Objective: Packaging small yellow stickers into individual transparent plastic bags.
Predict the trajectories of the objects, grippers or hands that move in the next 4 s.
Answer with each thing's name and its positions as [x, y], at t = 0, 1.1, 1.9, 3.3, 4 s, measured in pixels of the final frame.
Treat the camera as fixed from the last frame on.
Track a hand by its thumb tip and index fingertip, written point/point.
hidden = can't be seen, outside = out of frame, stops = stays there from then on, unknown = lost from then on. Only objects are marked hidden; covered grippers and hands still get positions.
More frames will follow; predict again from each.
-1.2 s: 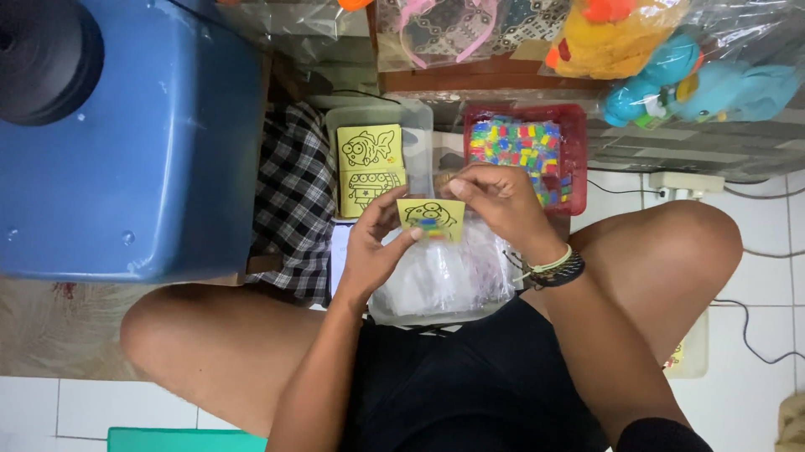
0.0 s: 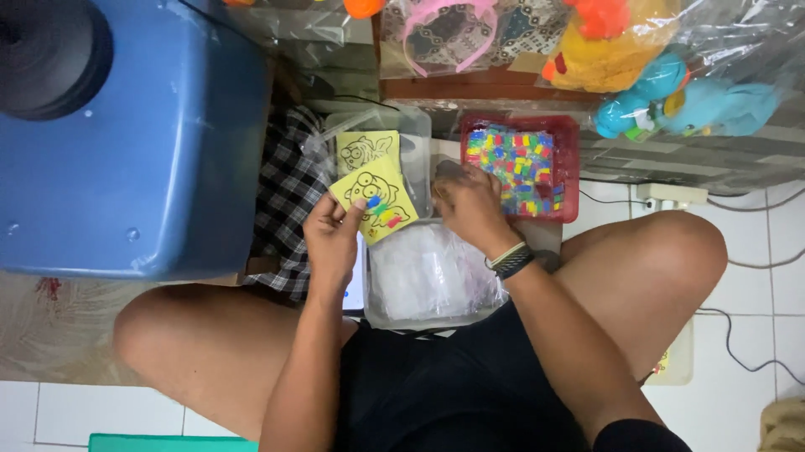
yellow fish sticker with colorful packet and clear bag: [374, 200] [386, 207] [404, 223] [415, 226] [405, 233]
thin wooden toothpick: hidden hidden [466, 163] [419, 204] hidden
left hand: [362, 203]/[355, 186] [378, 209]/[373, 197] [397, 224]/[398, 212] [405, 231]/[405, 207] [397, 222]/[397, 193]
right hand: [437, 203]/[436, 189] [443, 184]/[454, 186] [488, 148]/[486, 153] [433, 195]/[424, 199] [429, 194]/[426, 171]

